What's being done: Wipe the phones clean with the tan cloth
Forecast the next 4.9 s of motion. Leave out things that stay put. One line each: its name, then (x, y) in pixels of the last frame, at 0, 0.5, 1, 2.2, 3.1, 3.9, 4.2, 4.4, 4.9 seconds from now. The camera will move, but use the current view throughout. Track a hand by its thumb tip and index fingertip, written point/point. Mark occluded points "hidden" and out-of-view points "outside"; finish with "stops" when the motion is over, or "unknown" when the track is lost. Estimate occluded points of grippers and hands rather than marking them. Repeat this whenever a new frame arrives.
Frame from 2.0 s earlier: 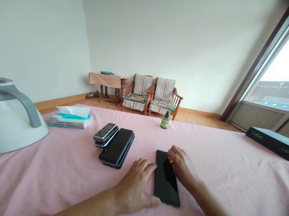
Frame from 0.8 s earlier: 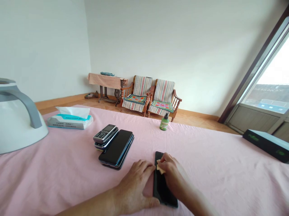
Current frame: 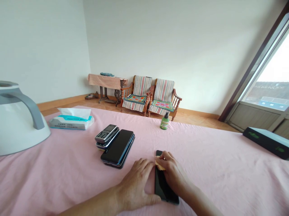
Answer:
tan cloth: (159, 164) (160, 190) (162, 168) (170, 177) (175, 191) (162, 203) (166, 185) (168, 175) (169, 165)
left hand: (162, 207)/(161, 168) (158, 208)/(161, 171) (160, 213)/(162, 169) (163, 209)/(162, 170) (162, 208)/(161, 169) (158, 208)/(161, 168) (160, 212)/(162, 169) (162, 212)/(162, 169) (163, 208)/(162, 168)
right hand: (163, 164)/(156, 169) (160, 190)/(155, 193) (165, 169)/(158, 172) (173, 177)/(164, 176) (179, 190)/(167, 183) (161, 201)/(156, 201) unknown

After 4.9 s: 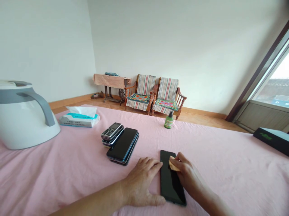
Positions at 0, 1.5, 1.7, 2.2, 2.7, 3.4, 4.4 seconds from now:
dark smartphone: (172, 178) (169, 177) (168, 173) (160, 155) (164, 162) stops
tan cloth: (173, 164) (185, 170) (183, 168) (184, 147) (181, 152) (179, 156) (171, 165)
left hand: (168, 205)/(167, 166) (164, 207)/(166, 173) (166, 204)/(167, 176) (154, 167)/(151, 174) (155, 171)/(155, 179) (155, 173)/(156, 180) (156, 173)/(158, 178)
right hand: (178, 166)/(170, 169) (180, 168)/(178, 171) (177, 163)/(173, 165) (182, 142)/(177, 140) (177, 150)/(172, 148) (178, 155)/(171, 150) (174, 162)/(165, 155)

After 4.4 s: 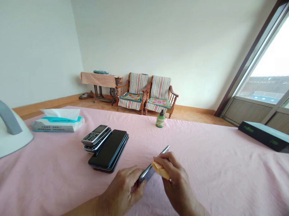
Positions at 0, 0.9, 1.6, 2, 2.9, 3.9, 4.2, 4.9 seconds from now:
tan cloth: (160, 170) (166, 166) (168, 165) (169, 162) (170, 160) (176, 157) (161, 172) (156, 178)
left hand: (144, 180)/(146, 185) (144, 181)/(148, 184) (143, 182)/(148, 185) (144, 182)/(148, 186) (144, 181)/(147, 185) (145, 177)/(147, 179) (146, 177)/(149, 178) (147, 177)/(147, 182)
right hand: (164, 166)/(154, 159) (166, 164)/(158, 159) (167, 163)/(159, 157) (168, 161)/(161, 155) (169, 160)/(161, 153) (173, 156)/(168, 150) (160, 168)/(153, 162) (157, 175)/(149, 167)

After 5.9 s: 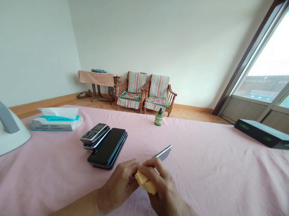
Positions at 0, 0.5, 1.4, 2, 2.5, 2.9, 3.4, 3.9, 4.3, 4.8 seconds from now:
dark smartphone: (156, 158) (156, 158) (153, 163) (153, 163) (152, 164) (153, 164) (151, 163) (149, 164) (152, 163) (152, 163)
tan cloth: (145, 182) (146, 181) (173, 153) (166, 160) (165, 160) (169, 157) (166, 160) (165, 161) (181, 153) (179, 163)
left hand: (146, 176)/(143, 181) (146, 175)/(143, 180) (144, 172)/(139, 181) (144, 173)/(143, 180) (144, 173)/(143, 181) (144, 173)/(142, 181) (144, 171)/(144, 176) (140, 167)/(136, 174) (140, 166)/(134, 172) (140, 166)/(135, 171)
right hand: (148, 177)/(138, 169) (151, 175)/(139, 167) (171, 153)/(166, 148) (166, 157)/(160, 151) (167, 158)/(159, 152) (169, 157)/(162, 150) (167, 160)/(159, 153) (168, 163)/(159, 155) (177, 153)/(173, 150) (171, 159)/(174, 168)

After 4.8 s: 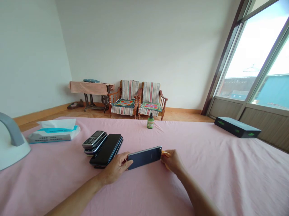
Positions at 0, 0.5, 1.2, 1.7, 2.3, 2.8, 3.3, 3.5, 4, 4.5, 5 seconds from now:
dark smartphone: (144, 158) (144, 156) (142, 155) (143, 155) (145, 151) (139, 153) (137, 153) (136, 152) (141, 151) (143, 155) (144, 154)
tan cloth: (166, 156) (164, 153) (162, 150) (163, 152) (167, 144) (151, 158) (147, 164) (145, 165) (156, 152) (158, 151) (162, 148)
left hand: (134, 161)/(131, 166) (134, 159)/(132, 164) (133, 158)/(132, 164) (134, 158)/(131, 164) (135, 157)/(134, 162) (136, 159)/(139, 150) (132, 159)/(137, 153) (132, 158)/(137, 152) (137, 156)/(138, 157) (137, 160)/(138, 160) (135, 161)/(134, 167)
right hand: (160, 154)/(162, 160) (160, 153)/(162, 160) (157, 152)/(160, 157) (158, 152)/(161, 158) (162, 148)/(163, 151) (156, 156)/(146, 152) (149, 163)/(141, 154) (149, 162)/(141, 153) (155, 152)/(149, 144) (157, 151)/(152, 145) (160, 147)/(157, 145)

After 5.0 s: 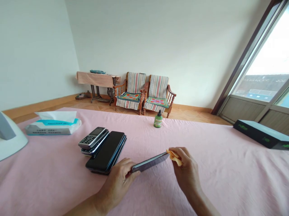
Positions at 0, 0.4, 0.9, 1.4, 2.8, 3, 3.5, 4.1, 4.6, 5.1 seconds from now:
tan cloth: (175, 157) (161, 167) (162, 163) (154, 171) (164, 158) (155, 166) (133, 182) (168, 158) (178, 152) (176, 155)
right hand: (173, 156)/(168, 152) (164, 165)/(155, 157) (167, 163)/(156, 153) (160, 173)/(146, 162) (167, 158)/(158, 151) (162, 165)/(150, 157) (137, 179)/(131, 170) (169, 156)/(163, 149) (172, 150)/(169, 148) (168, 153)/(171, 162)

